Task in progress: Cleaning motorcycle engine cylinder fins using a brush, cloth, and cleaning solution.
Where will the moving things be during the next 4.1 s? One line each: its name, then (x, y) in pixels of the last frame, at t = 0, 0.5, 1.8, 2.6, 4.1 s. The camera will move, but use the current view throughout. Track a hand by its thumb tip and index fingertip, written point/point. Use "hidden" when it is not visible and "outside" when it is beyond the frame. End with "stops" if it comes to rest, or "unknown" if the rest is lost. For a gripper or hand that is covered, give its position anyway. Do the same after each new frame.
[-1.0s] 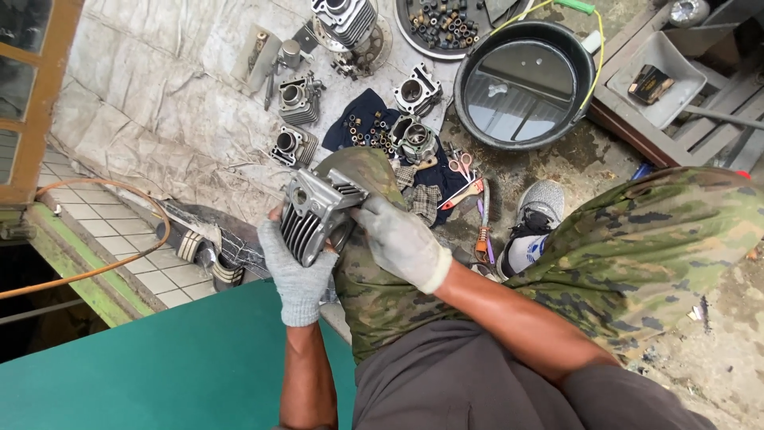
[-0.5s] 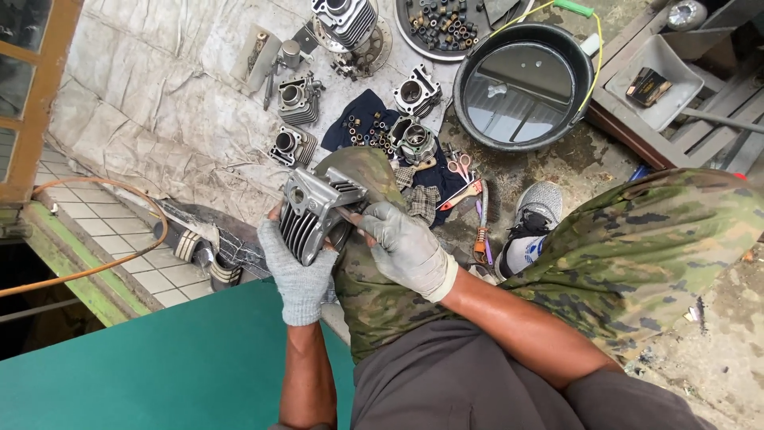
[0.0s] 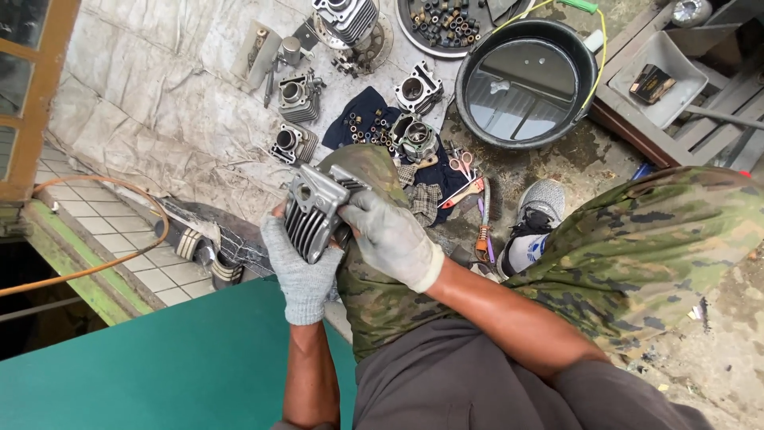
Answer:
right hand: (356, 225)/(344, 219) (370, 220)/(361, 216) (367, 220)/(357, 211) (384, 222)/(373, 209) (369, 222)/(354, 212)

